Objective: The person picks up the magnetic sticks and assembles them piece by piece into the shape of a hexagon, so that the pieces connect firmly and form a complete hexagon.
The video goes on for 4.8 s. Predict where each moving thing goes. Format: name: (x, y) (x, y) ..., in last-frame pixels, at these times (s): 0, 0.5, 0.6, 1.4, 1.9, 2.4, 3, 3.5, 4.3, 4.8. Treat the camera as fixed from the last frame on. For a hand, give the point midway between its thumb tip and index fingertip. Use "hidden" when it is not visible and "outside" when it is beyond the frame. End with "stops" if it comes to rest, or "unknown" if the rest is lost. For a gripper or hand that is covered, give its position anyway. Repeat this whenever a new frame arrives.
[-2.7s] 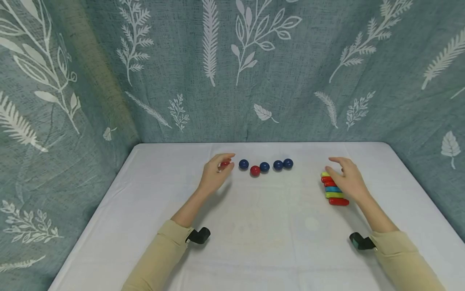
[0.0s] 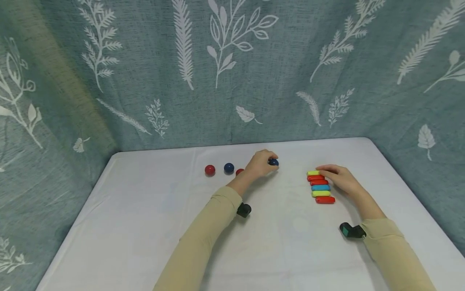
dark blue magnetic ball: (273, 162) (275, 162) (276, 163) (269, 187) (254, 204) (242, 217) (239, 222) stops
yellow magnetic stick: (315, 173) (315, 173) (315, 173) (315, 173) (315, 173) (315, 173) (314, 172) (312, 171) (291, 174) (267, 203)
left hand: (268, 162) (269, 161) (270, 161) (261, 182) (246, 201) (236, 212) (233, 218) stops

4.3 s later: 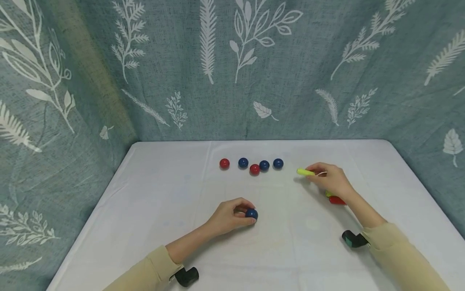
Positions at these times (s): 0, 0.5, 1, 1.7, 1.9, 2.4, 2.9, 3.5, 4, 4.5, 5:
dark blue magnetic ball: (278, 163) (278, 163) (278, 163) (278, 163) (278, 163) (278, 163) (278, 163) (278, 163) (278, 165) (278, 189) (280, 205)
yellow magnetic stick: (306, 172) (281, 199) (270, 213) (266, 214) stops
right hand: (296, 173) (272, 199) (260, 212) (257, 212) (258, 212) (257, 209) (270, 169) (269, 163) (268, 165) (268, 189) (268, 205)

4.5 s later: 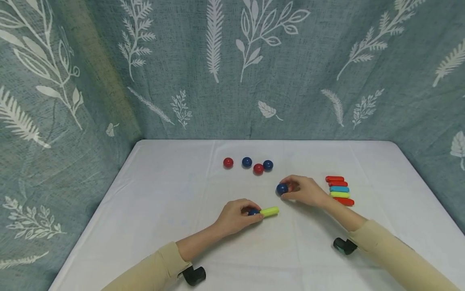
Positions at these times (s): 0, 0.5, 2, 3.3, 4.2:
dark blue magnetic ball: (282, 189) (283, 205) (272, 208) stops
yellow magnetic stick: (269, 212) (269, 211) (260, 210) stops
red magnetic stick: (335, 179) (335, 179) (335, 179) (333, 175) (288, 201)
right hand: (271, 189) (272, 205) (267, 203) (320, 173) (276, 200)

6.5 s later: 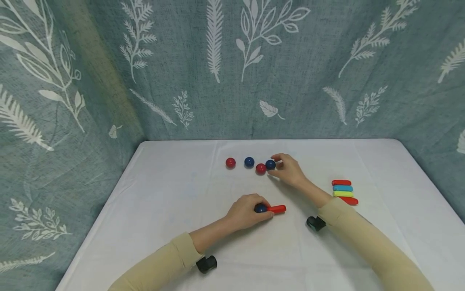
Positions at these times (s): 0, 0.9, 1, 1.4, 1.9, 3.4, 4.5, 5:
dark blue magnetic ball: (270, 165) (279, 180) (281, 186) (286, 201) (284, 205) (281, 208) hidden (280, 208)
red magnetic stick: (277, 209) (277, 209) (276, 209) (270, 208) (269, 209) (269, 209) hidden (267, 210)
red magnetic stick: (341, 183) (341, 183) (341, 183) (341, 183) (341, 183) (341, 183) (338, 177) (307, 190)
right hand: (260, 164) (267, 179) (268, 186) (273, 201) (272, 206) (317, 177) (322, 177) (293, 189)

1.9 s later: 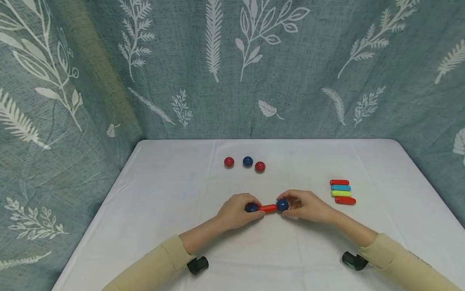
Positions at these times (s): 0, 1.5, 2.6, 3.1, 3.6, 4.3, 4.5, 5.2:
dark blue magnetic ball: hidden (217, 219) hidden (215, 219) (213, 220) (210, 220) (208, 221) (202, 223)
dark blue magnetic ball: (282, 205) (279, 208) hidden (279, 208) (276, 208) (272, 208) (269, 207) (263, 206)
red magnetic stick: (339, 183) (339, 183) (336, 177) (306, 191) (292, 205) (288, 207) (286, 207) (279, 207)
left hand: (253, 209) (268, 208) unknown
right hand: (270, 205) (316, 177) (320, 177) (291, 189) (276, 204) (274, 206) (272, 206) (257, 171)

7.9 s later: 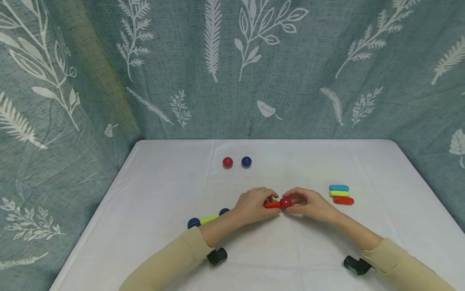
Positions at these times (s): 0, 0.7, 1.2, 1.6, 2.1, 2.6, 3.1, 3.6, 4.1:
dark blue magnetic ball: (194, 224) (191, 226) (188, 226) (188, 226) (187, 227) (185, 227) (181, 229) (174, 229) (169, 232)
dark blue magnetic ball: (224, 213) (222, 215) (220, 215) (220, 215) (219, 216) (217, 216) (212, 217) (207, 219) (202, 220)
red magnetic ball: (286, 203) (284, 206) (282, 207) (281, 207) (281, 208) (278, 208) (274, 208) (269, 206) (263, 206)
yellow magnetic stick: (209, 218) (206, 220) (205, 220) (204, 221) (203, 222) (201, 222) (197, 224) (191, 225) (185, 226)
red magnetic stick: (272, 205) (271, 207) (269, 207) (269, 208) (268, 209) (266, 209) (262, 210) hidden hidden
light blue magnetic stick: (339, 188) (339, 188) (338, 187) (338, 185) (308, 196) (294, 206) (291, 206) (285, 206) (279, 207)
right hand: (275, 201) (303, 186) (324, 183) (320, 182) (293, 194) (279, 204) (276, 205) (271, 205) (255, 174)

